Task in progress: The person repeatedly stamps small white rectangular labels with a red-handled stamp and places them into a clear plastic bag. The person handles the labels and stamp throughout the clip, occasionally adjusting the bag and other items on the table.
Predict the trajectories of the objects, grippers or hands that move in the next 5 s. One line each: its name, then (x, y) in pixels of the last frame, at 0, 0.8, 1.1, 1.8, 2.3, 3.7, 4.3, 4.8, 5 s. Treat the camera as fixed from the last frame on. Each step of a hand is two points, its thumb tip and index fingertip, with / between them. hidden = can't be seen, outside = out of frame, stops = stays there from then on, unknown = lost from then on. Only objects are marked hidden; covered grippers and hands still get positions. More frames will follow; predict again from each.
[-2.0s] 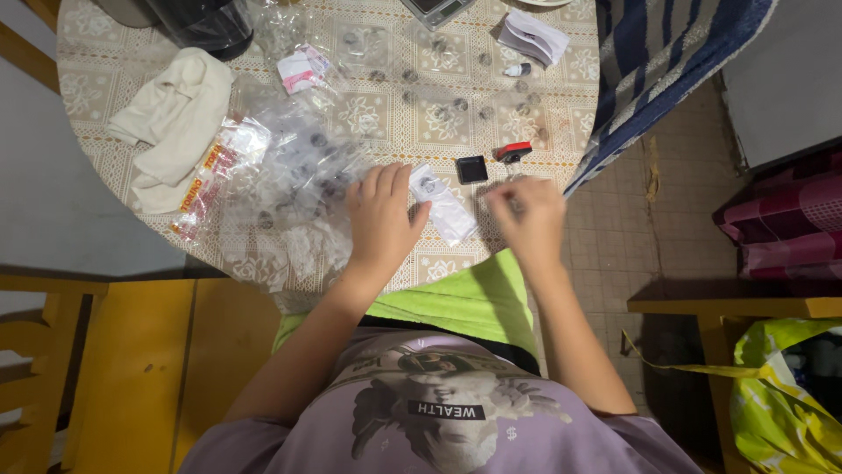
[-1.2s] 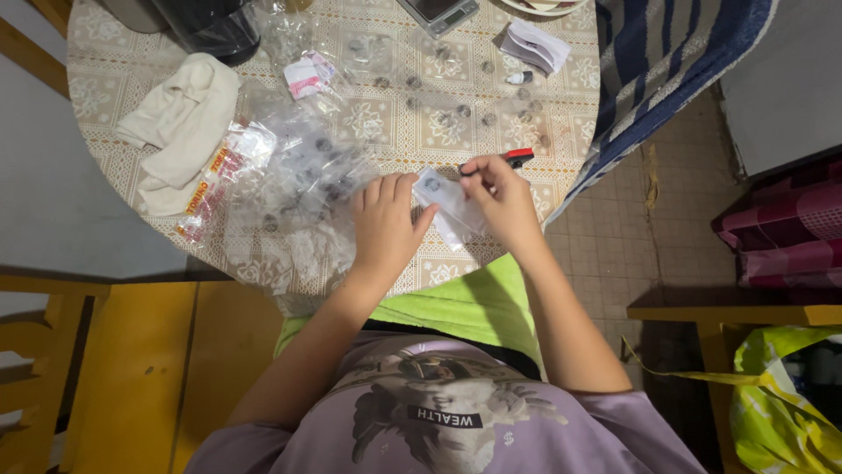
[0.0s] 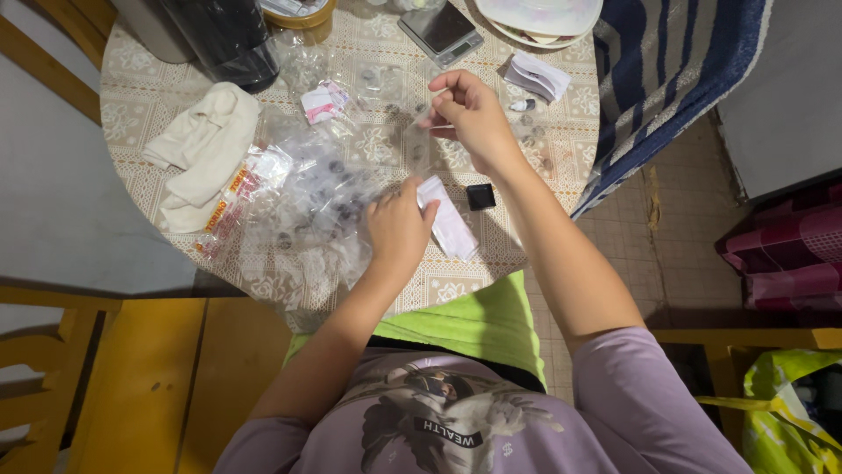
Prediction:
red rubber stamp with clear handle: (529, 185) (529, 185) (529, 185) (529, 185) (529, 185) (529, 185) (541, 187) (522, 199) (479, 223)
stack of long narrow plastic bags: (449, 220) (449, 220) (449, 220) (449, 220) (428, 209) (451, 221) (453, 234) stops
clear stamped plastic bag: (420, 142) (424, 92) (409, 100) (383, 123) (386, 135) stops
left hand: (437, 204)/(422, 182) (439, 180)/(401, 141) (379, 121)/(379, 108) (332, 140)/(333, 113) (383, 198)/(390, 177) (415, 203)/(432, 192) (458, 248)/(440, 214) (459, 251)/(434, 203) (460, 253)/(432, 199)
right hand: (438, 99)/(433, 88) (444, 38)/(444, 30) (450, 35)/(446, 28) (438, 116)/(430, 114) (423, 219)/(442, 188) (458, 247)/(482, 219) (548, 208)/(552, 188) (543, 209)/(538, 188) (493, 224)/(491, 202)

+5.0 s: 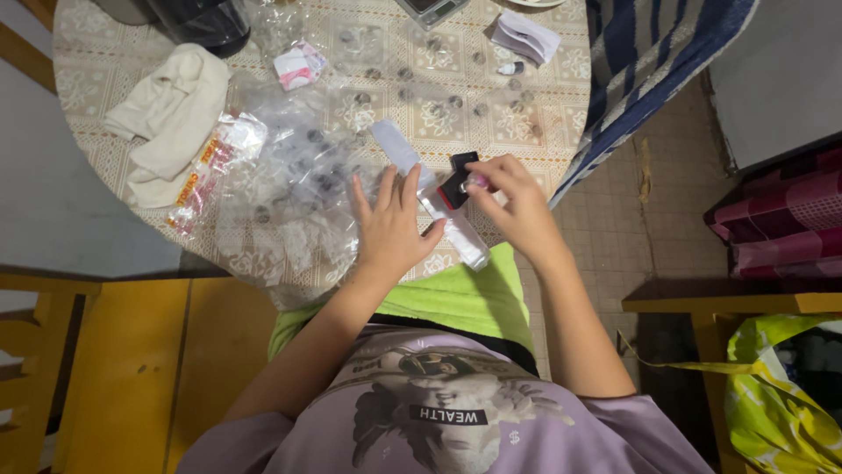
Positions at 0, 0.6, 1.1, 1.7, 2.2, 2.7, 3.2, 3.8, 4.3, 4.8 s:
red rubber stamp with clear handle: (459, 188) (435, 207) (437, 204) (506, 149) stops
clear stamped plastic bag: hidden hidden hidden (444, 207) (444, 207) (443, 208) (443, 210) (449, 213) (423, 78) (411, 20)
left hand: (442, 223)/(411, 167) (442, 233)/(409, 165) (442, 238)/(410, 166) (449, 231)/(416, 169) (437, 219)/(425, 193) (449, 231)/(425, 186) (457, 242)/(424, 182) (453, 242)/(421, 176) (455, 242)/(431, 192) (439, 159)/(396, 98)
right hand: (474, 190)/(473, 167) (439, 208)/(437, 182) (437, 208)/(438, 188) (509, 180)/(521, 167) (467, 238)/(484, 234) (474, 227)/(475, 228) (465, 233)/(474, 235) (464, 183)/(469, 195) (447, 28)/(446, 43) outside

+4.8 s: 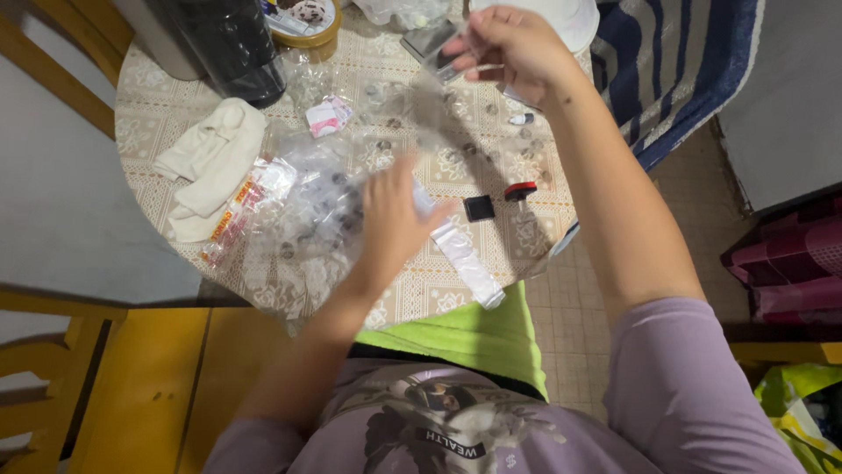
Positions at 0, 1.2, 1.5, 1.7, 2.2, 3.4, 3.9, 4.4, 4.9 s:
red rubber stamp with clear handle: (521, 195) (521, 195) (521, 195) (521, 195) (521, 195) (566, 223) (535, 222) (474, 246) (466, 252)
clear stamped plastic bag: (432, 92) (399, 36) (392, 43) (394, 73) (394, 73) (394, 73) hidden hidden hidden
left hand: (455, 210)/(416, 156) (360, 63)/(358, 48) (364, 58)/(363, 41) (388, 76)/(387, 51) (469, 263)/(454, 228) (467, 269)/(445, 236) (466, 267)/(444, 234) (468, 279)/(440, 233) (467, 282)/(440, 233)
right hand: (478, 10)/(475, 35) (443, 27)/(439, 22) (434, 35)/(431, 28) (470, 43)/(459, 27) (549, 214)/(568, 199) (567, 223)/(551, 209) (567, 219)/(545, 217) (474, 232)/(488, 236) (459, 234)/(477, 240)

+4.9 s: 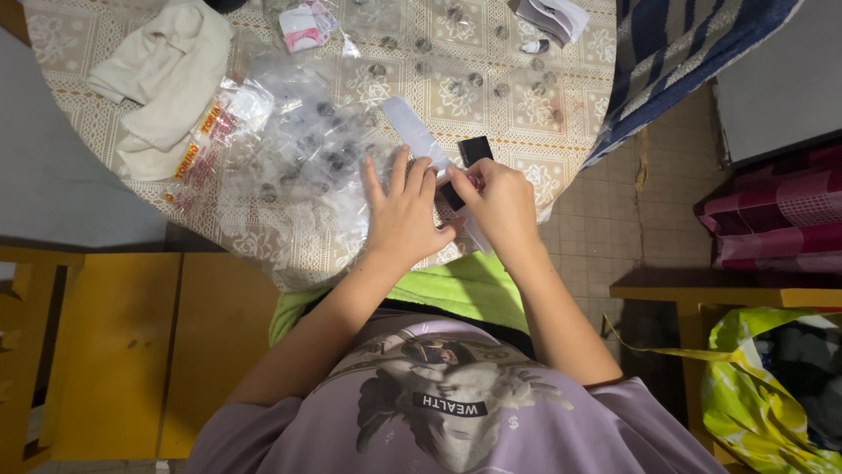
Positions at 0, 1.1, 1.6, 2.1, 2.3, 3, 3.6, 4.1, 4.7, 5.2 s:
red rubber stamp with clear handle: (455, 194) (519, 141) (529, 138) stops
clear stamped plastic bag: hidden (457, 194) (457, 194) (463, 197) (464, 197) (468, 14) outside (492, 10) (499, 8) hidden
left hand: (455, 226)/(428, 171) (459, 219)/(433, 170) (444, 206)/(434, 184) (465, 226)/(447, 181) (467, 222)/(446, 171) (466, 216)/(443, 151) (482, 62)/(463, 23) (438, 35)/(450, 36) (411, 43)/(441, 3) (458, 202)/(440, 158)
right hand: (450, 172)/(469, 180) (524, 155)/(537, 155) (495, 207)/(507, 211) (484, 214)/(491, 216) (485, 209)/(488, 205) outside outside outside outside (546, 163)/(567, 145)

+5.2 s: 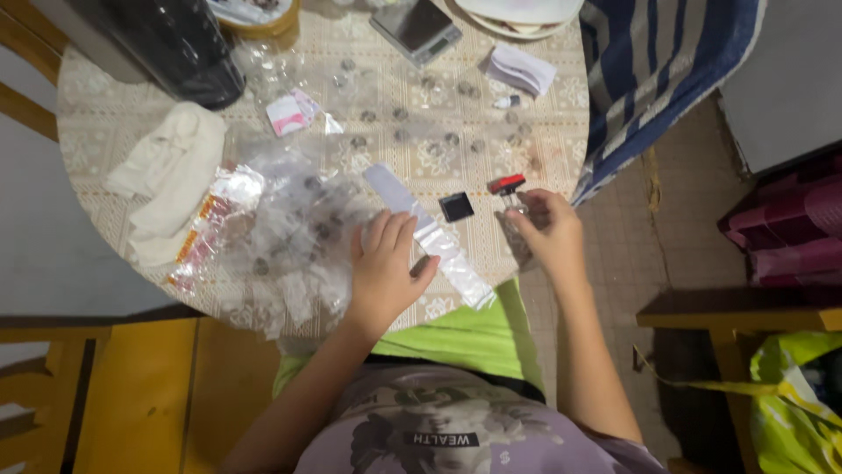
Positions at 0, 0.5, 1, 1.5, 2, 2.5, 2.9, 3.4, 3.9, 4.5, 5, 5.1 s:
red rubber stamp with clear handle: (508, 188) (514, 198) (487, 221) (440, 248) (435, 250) (444, 243) (490, 193) stops
left hand: (433, 258)/(412, 221) (440, 271)/(414, 231) (441, 275)/(411, 229) (437, 278)/(410, 229) (437, 279)/(410, 228) (439, 274)/(408, 226) (440, 271)/(416, 230) (426, 256)/(413, 240) (451, 276)/(421, 222) (450, 286)/(418, 218) (457, 280)/(417, 218) (457, 273)/(416, 217)
right hand: (514, 212)/(531, 194) (534, 216)/(529, 199) (513, 229)/(503, 214) (438, 252)/(439, 233) (432, 254)/(433, 237) (449, 247)/(449, 232) (497, 218)/(506, 207) (465, 278)/(479, 274) (464, 273)/(471, 269) (460, 269)/(464, 250) (464, 258)/(463, 250) (465, 258)/(464, 248)

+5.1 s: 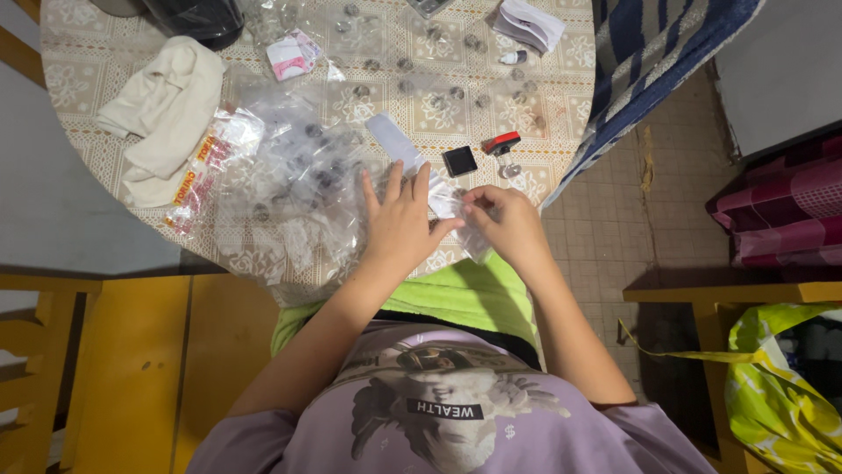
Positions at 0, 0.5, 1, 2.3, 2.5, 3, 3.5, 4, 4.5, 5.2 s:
red rubber stamp with clear handle: (503, 146) (503, 146) (503, 146) (503, 146) (503, 146) (503, 146) (503, 146) (522, 173) (453, 189) (437, 195)
clear stamped plastic bag: (449, 204) (427, 80) outside (441, 44) (438, 38) (438, 38) hidden hidden hidden hidden
left hand: (461, 225)/(421, 164) (451, 227)/(430, 147) (448, 195)/(430, 165) (409, 109)/(408, 89) (417, 116)/(404, 79) (430, 193)/(417, 159) (439, 216)/(419, 180) (439, 217)/(417, 171) (438, 219)/(410, 160) (438, 223)/(409, 159)
right hand: (471, 210)/(470, 199) (459, 81)/(453, 66) outside (475, 24)/(474, 15) (477, 17)/outside (515, 154)/(532, 131) (516, 172)/(526, 152) (534, 185)/(523, 163) (462, 192)/(460, 169) (436, 199)/(436, 177)

